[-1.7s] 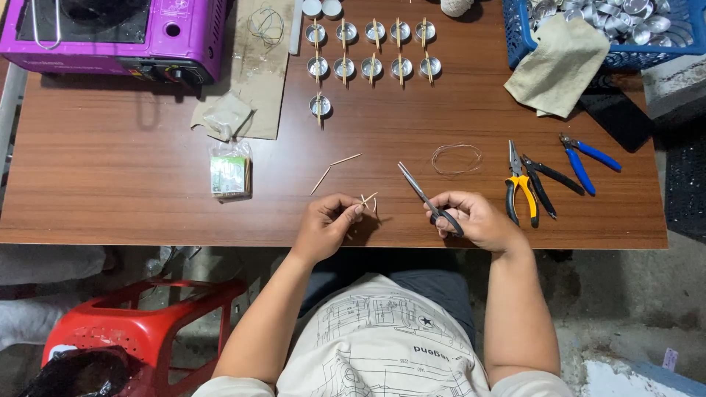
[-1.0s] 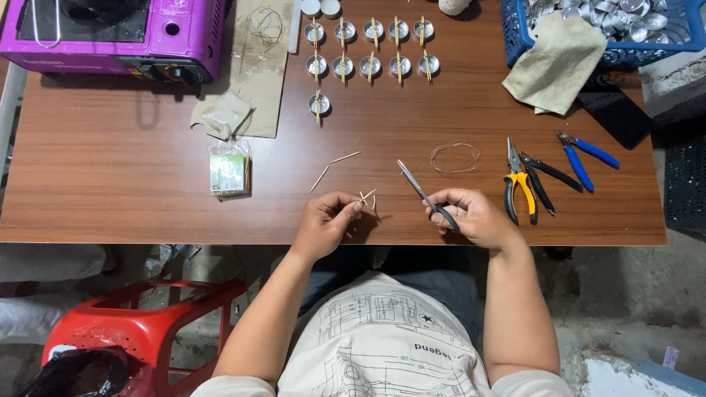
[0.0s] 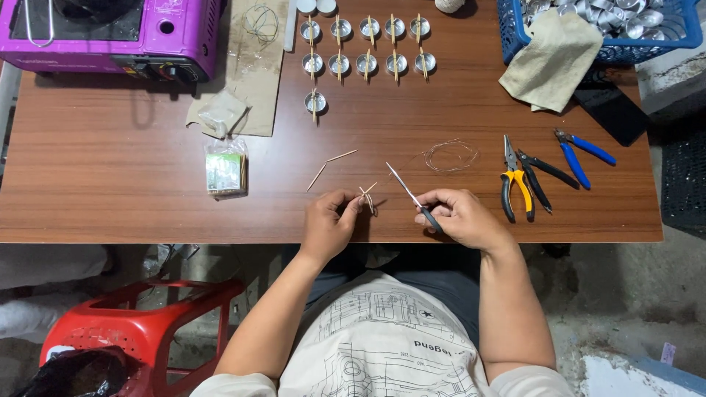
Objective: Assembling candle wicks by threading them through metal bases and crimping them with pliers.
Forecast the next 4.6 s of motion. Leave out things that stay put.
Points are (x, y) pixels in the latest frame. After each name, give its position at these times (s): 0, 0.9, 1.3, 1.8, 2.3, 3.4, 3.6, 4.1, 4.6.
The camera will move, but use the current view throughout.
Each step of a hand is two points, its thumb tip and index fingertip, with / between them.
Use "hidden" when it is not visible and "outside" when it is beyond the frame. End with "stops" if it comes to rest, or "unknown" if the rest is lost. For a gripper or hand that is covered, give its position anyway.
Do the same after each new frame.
black-handled scissors: (418, 203) (413, 203) (411, 204) (409, 199) (408, 188) (405, 184) (405, 184) (405, 184) (404, 198)
toothpick holder with wick: (365, 193) (370, 198) (379, 225) (375, 234) (329, 202) (328, 199) (331, 201) (339, 195) (336, 197)
left hand: (363, 199)/(365, 200) (366, 202)/(369, 202) (372, 229)/(369, 230) (370, 232)/(370, 238) (323, 207)/(327, 208) (326, 203)/(330, 202) stops
right hand: (420, 224)/(417, 207) (417, 225)/(417, 202) (419, 229)/(418, 203) (416, 226)/(418, 199) (425, 207)/(417, 196) (376, 241)/(373, 241) (376, 237)/(373, 241) (402, 206)/(395, 197) (424, 222)/(422, 194)

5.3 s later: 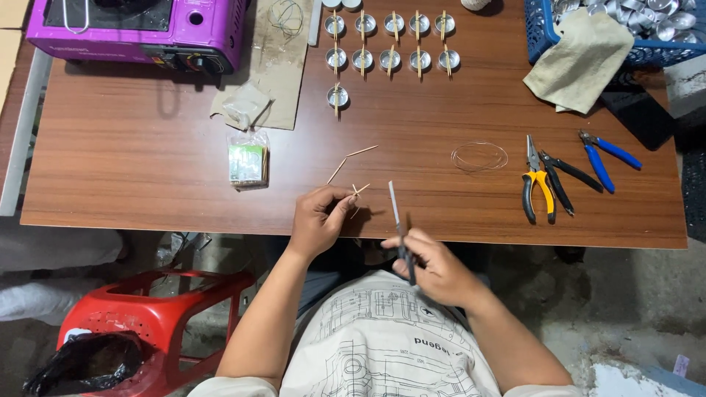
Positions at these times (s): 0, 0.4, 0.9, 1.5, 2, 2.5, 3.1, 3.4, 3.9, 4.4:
black-handled scissors: (400, 238) (379, 244) (380, 239) (379, 242) (415, 221) (452, 200) (453, 192) stops
right hand: (393, 264)/(386, 247) (388, 272)/(370, 264) (392, 250)/(369, 254) (382, 253)/(370, 255) (419, 246)/(429, 222) (465, 221)/(470, 217) (471, 213)/(470, 213) (466, 207)/(462, 210) (384, 236)/(392, 205) (407, 238)/(396, 229)

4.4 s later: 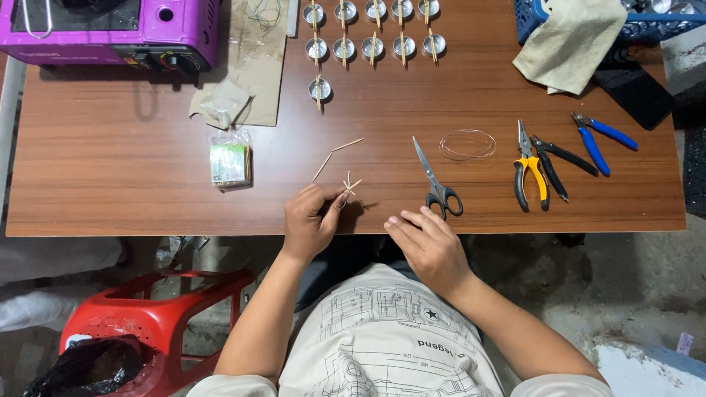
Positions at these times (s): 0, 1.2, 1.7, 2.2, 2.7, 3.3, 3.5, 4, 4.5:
toothpick holder with wick: (349, 189) (373, 186) (370, 187) (373, 192) (373, 194) (372, 196) (373, 198) (376, 199) (378, 203)
left hand: (346, 194)/(349, 193) (364, 189)/(369, 188) (360, 189)/(363, 188) (360, 193)/(368, 193) (362, 196)/(367, 197) (364, 198)/(367, 198) (366, 199)/(369, 199) (371, 200)/(372, 201) (374, 206)/(376, 206)
right hand: (397, 233)/(384, 225) (386, 189)/(382, 183) (381, 195)/(379, 182) (375, 197)/(373, 180) (373, 196)/(372, 190) (379, 195)/(374, 191) (380, 199)/(377, 195) (381, 198)/(378, 201) (385, 199)/(383, 207)

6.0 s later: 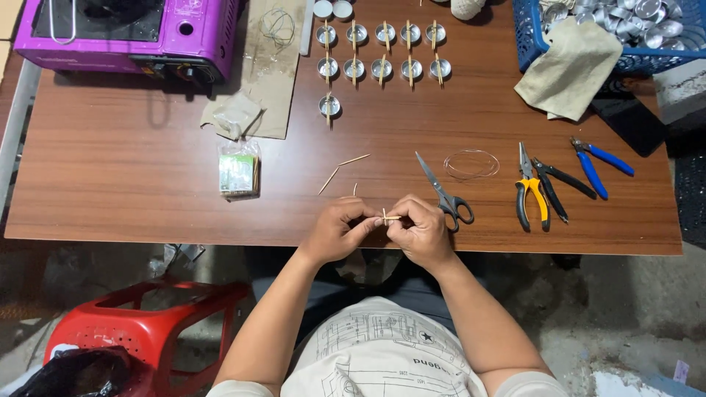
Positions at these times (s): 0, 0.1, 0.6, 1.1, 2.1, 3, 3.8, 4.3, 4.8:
left hand: (380, 219)/(380, 221) (380, 219)/(382, 222) (373, 220)/(374, 210) (373, 223)/(377, 214) (381, 239)/(374, 221) (367, 205)/(379, 202) (380, 240)/(389, 235) (369, 215)/(381, 214) (376, 221)/(382, 217)

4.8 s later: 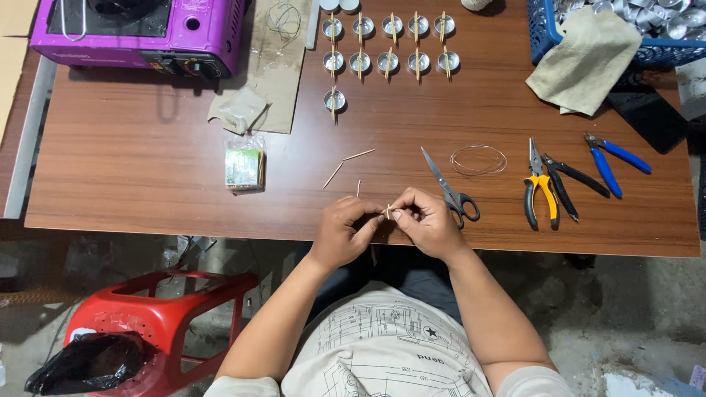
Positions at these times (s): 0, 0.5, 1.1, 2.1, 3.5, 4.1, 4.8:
toothpick holder with wick: (388, 211) (385, 206) (384, 213) (377, 202) (381, 208) (382, 207) (385, 215)
left hand: (380, 216)/(386, 212) (383, 214)/(386, 210) (378, 218)/(386, 216) (371, 210)/(378, 205) (364, 215)/(377, 212) (369, 217)/(382, 211) (380, 219)/(380, 230)
right hand: (393, 210)/(392, 213) (393, 205)/(393, 199) (393, 206)/(385, 206) (390, 206)/(392, 205) (391, 208)/(384, 204) (387, 209)/(385, 204) (390, 215)/(389, 215)

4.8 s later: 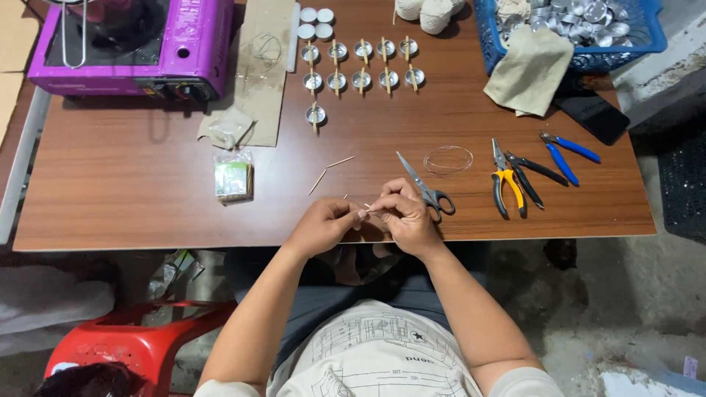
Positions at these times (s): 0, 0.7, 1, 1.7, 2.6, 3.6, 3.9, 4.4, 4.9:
yellow and black needle-nose pliers: (504, 175) (504, 175) (504, 175) (500, 171) (512, 178) (392, 231) (394, 228) (396, 231) (398, 237)
toothpick holder with wick: (367, 211) (365, 214) (370, 207) (363, 196) (362, 197) (360, 194) (362, 194) (364, 196) (365, 204)
left hand: (363, 215)/(364, 226) (362, 218)/(366, 218) (366, 213)/(369, 212) (360, 204)/(365, 197) stops
right hand: (371, 209)/(371, 210) (371, 210)/(372, 213) (375, 205)/(376, 204) (481, 190)/(494, 172) (513, 191)/(520, 200) (413, 235)/(408, 248) (408, 226)/(406, 242) (412, 230)/(408, 247) (412, 237)/(413, 252)

